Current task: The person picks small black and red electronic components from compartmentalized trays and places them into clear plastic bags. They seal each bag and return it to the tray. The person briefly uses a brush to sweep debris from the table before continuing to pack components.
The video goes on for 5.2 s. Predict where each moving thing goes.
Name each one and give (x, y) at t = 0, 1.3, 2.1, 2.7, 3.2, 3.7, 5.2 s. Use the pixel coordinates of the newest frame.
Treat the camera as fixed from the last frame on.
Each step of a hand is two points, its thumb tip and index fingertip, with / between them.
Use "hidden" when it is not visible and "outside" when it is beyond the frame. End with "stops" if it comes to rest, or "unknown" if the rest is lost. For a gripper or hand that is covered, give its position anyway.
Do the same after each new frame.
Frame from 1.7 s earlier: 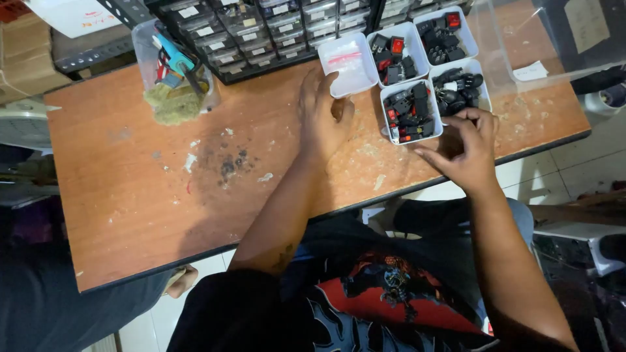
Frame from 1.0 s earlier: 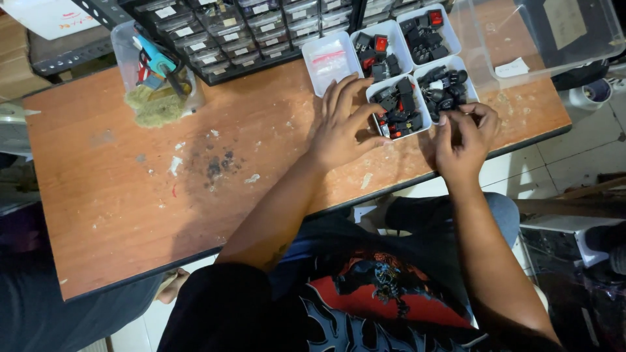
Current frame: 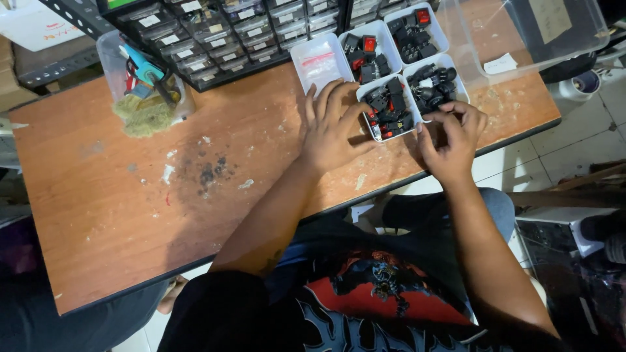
left hand: (381, 145)/(367, 112) (320, 89)/(340, 88) (318, 95)/(345, 89) (332, 92)/(363, 81) (364, 89)/(350, 99) (342, 86)/(346, 96) (341, 99)/(362, 92)
right hand: (419, 122)/(427, 119) (424, 125)/(428, 118) (419, 126)/(424, 116) (421, 125)/(426, 115) (422, 126)/(428, 118) (419, 129)/(425, 119) (405, 87)/(395, 73)

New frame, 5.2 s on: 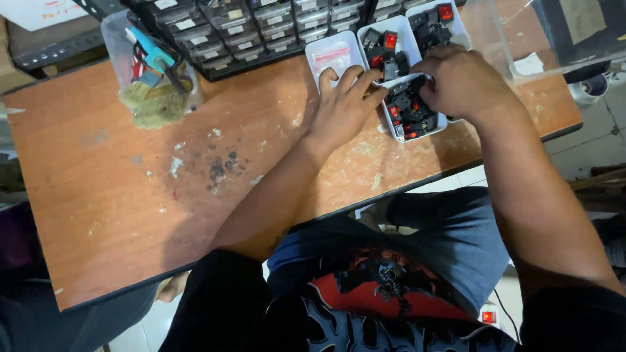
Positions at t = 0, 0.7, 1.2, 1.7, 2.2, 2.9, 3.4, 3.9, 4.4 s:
wooden paintbrush with red tip: (147, 80) (147, 80) (147, 80) (147, 80) (147, 80) (151, 77) (91, 60) (172, 108) (483, 136)
left hand: (359, 96)/(382, 90) (362, 93)/(382, 91) (346, 108)/(326, 108) (208, 77)/(194, 87) (96, 74)/(114, 64) (142, 97)/(105, 71) (39, 41)/(35, 40) (112, 105)/(93, 117) (382, 130)/(380, 106)
right hand: (425, 86)/(415, 70) (422, 82)/(417, 66) (435, 154)/(436, 134) (441, 147)/(446, 125) (440, 144)/(444, 126) (444, 146)/(445, 125) (443, 146)/(444, 123) (446, 147)/(451, 129) (506, 129)/(490, 133)

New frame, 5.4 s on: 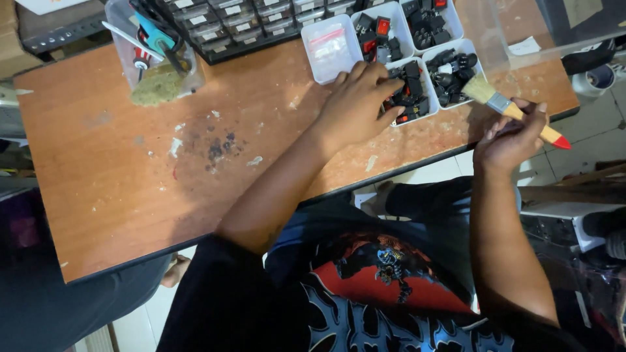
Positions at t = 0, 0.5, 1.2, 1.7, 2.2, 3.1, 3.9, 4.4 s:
wooden paintbrush with red tip: (511, 110) (509, 109) (507, 109) (356, 110) (153, 75) (136, 46) (128, 36) (140, 44)
left hand: (400, 110)/(401, 82) (409, 102)/(408, 97) (339, 54)/(338, 49) (358, 106)/(375, 102) (149, 67)/(150, 64) (168, 58)/(145, 43) (139, 44)/(119, 23) (321, 60)/(324, 52)
right hand: (544, 110)/(513, 105) (538, 108)/(514, 104) (536, 105)/(512, 102) (366, 153)/(353, 122) (454, 119)/(453, 95) (439, 126)/(441, 111) (439, 126)/(440, 109) (427, 90)/(429, 78)

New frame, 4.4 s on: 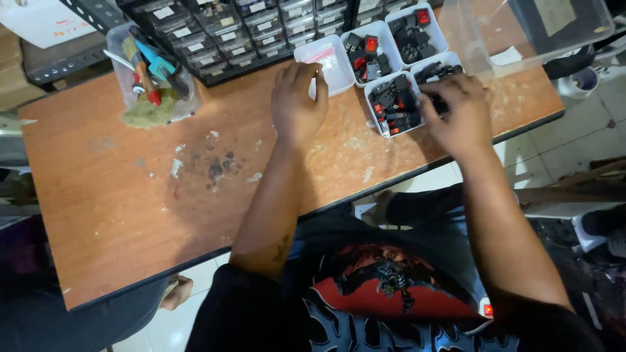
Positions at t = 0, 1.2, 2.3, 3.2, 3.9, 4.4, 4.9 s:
small clear zip bag: hidden (446, 94) (389, 124) (405, 120) (390, 145) (399, 126) (393, 128)
left hand: (318, 76)/(320, 69) (320, 68)/(325, 63) (375, 117)/(387, 114) (386, 116)/(395, 115) (387, 148)/(393, 130) (389, 127)/(391, 111) (384, 132)/(389, 119)
right hand: (421, 99)/(422, 89) (459, 73)/(452, 94) (388, 128)/(407, 84) (411, 126)/(424, 117) (394, 139)/(411, 125) (397, 140)/(410, 136) (410, 132)/(421, 129)

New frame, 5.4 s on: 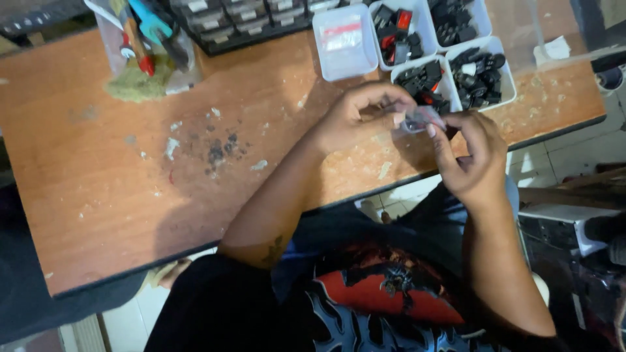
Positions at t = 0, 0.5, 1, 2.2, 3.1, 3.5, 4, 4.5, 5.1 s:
small clear zip bag: (421, 119) (421, 118) (423, 114) (425, 130) (432, 126) (428, 127) (435, 124) (431, 121) (432, 121)
left hand: (404, 118)/(410, 99) (412, 128)/(416, 118) (410, 118)/(417, 110) (420, 133)/(426, 126) (423, 135)/(427, 117) (418, 134)/(425, 120) (416, 127)/(422, 118) (410, 121)/(420, 110) (414, 117)/(416, 111)
right hand: (434, 124)/(441, 125) (421, 124)/(435, 128) (422, 121)/(431, 113) (431, 136)/(434, 127) (427, 127)/(444, 131) (436, 123)/(442, 117) (434, 135)/(462, 95) (445, 134)/(460, 116) (434, 131)/(450, 125)

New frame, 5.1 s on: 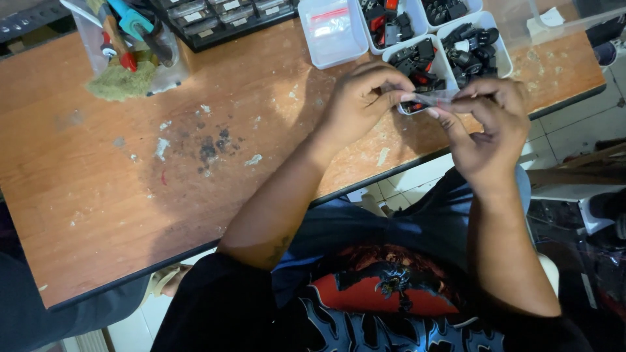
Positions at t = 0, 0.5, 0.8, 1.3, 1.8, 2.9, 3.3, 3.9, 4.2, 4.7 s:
small clear zip bag: (428, 100) (425, 94) (429, 97) (432, 98) (430, 96) (426, 111) (405, 116) (381, 65) (383, 65) (385, 69)
black and red rocker switch: hidden hidden hidden hidden hidden hidden hidden (433, 53) (473, 41) (473, 56)
left hand: (410, 97)/(412, 91) (403, 85)/(406, 80) (407, 90)/(409, 84) (411, 96)/(413, 89) (411, 95)/(411, 87) (403, 101)/(409, 55) (396, 131)/(412, 103) (385, 84)/(391, 55) (385, 86)/(394, 56) (388, 93)/(395, 60)
right hand: (432, 110)/(447, 103) (436, 112)/(443, 101) (439, 116)/(446, 95) (439, 112)/(449, 100) (446, 105)/(454, 100) (445, 125)/(449, 116) (431, 133)/(431, 115) (439, 68)/(445, 51) (472, 53)/(472, 49) (471, 73)/(479, 62)

